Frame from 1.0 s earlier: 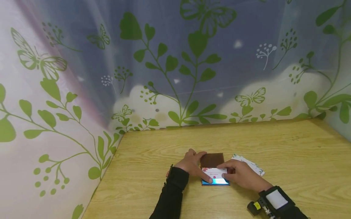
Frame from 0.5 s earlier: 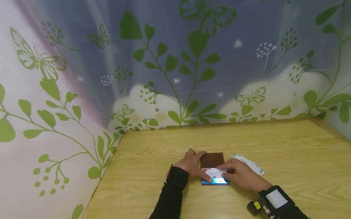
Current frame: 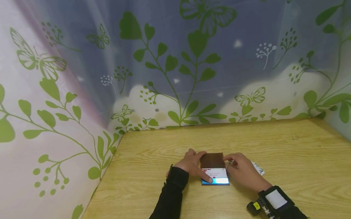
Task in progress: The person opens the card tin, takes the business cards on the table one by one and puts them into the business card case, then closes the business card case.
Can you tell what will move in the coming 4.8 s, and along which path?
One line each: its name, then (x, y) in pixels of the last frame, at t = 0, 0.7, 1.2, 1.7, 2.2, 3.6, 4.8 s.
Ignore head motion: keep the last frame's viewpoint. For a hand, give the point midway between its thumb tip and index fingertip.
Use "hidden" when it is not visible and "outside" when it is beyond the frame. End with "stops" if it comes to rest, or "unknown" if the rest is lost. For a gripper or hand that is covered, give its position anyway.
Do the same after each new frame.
white business card with dark floral corners: (254, 167) (239, 158) (240, 154) (236, 151) (234, 150) (221, 162) (216, 171)
right hand: (222, 159) (237, 153) (238, 150) (233, 148) (232, 149) (221, 159) (219, 166)

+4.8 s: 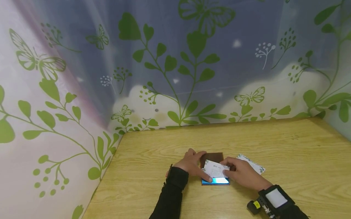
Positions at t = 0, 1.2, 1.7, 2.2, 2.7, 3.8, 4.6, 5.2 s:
white business card with leafy corners: (251, 164) (251, 164) (251, 164) (240, 161) (238, 159) (231, 151) (217, 164) (217, 167)

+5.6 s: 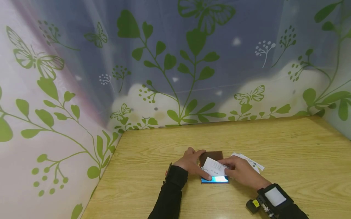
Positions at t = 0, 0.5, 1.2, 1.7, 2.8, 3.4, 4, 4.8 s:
white business card with green motif: (248, 162) (248, 162) (248, 162) (248, 162) (238, 157) (237, 152) (235, 149) (221, 153)
right hand: (219, 163) (218, 163) (217, 163) (217, 165) (238, 153) (237, 148) (234, 147) (224, 151)

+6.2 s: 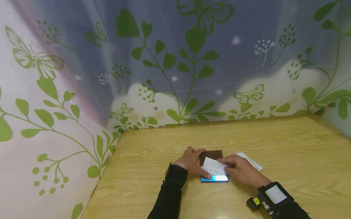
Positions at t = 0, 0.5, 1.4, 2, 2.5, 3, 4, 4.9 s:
white business card with thin gold line: (249, 161) (249, 161) (249, 161) (240, 157) (241, 158) (238, 152) (232, 150) (224, 156)
right hand: (218, 161) (217, 163) (216, 164) (238, 153) (237, 150) (234, 146) (231, 148) (223, 153)

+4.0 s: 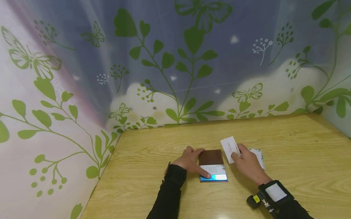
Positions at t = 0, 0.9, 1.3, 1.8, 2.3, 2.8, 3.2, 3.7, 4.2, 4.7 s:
white business card with thin gold line: (231, 150) (223, 155) (220, 156) (217, 160) (215, 165) (214, 167) (213, 169) stops
right hand: (230, 148) (222, 153) (219, 153) (218, 155) (218, 159) (218, 160) (216, 161) (215, 164) (215, 165) (229, 151)

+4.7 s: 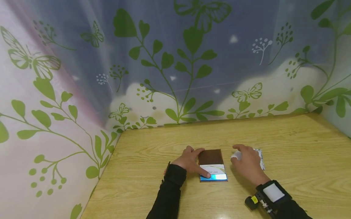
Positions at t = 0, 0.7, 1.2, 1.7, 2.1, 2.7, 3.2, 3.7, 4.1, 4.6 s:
business card with blue floral border: (259, 158) (244, 153) (243, 145) (232, 145) (231, 144) (214, 151) (212, 161) (212, 165) (212, 168) (211, 169)
right hand: (229, 151) (239, 149) (242, 141) (232, 141) (231, 140) (215, 146) (213, 155) (212, 159) (212, 162) (211, 165)

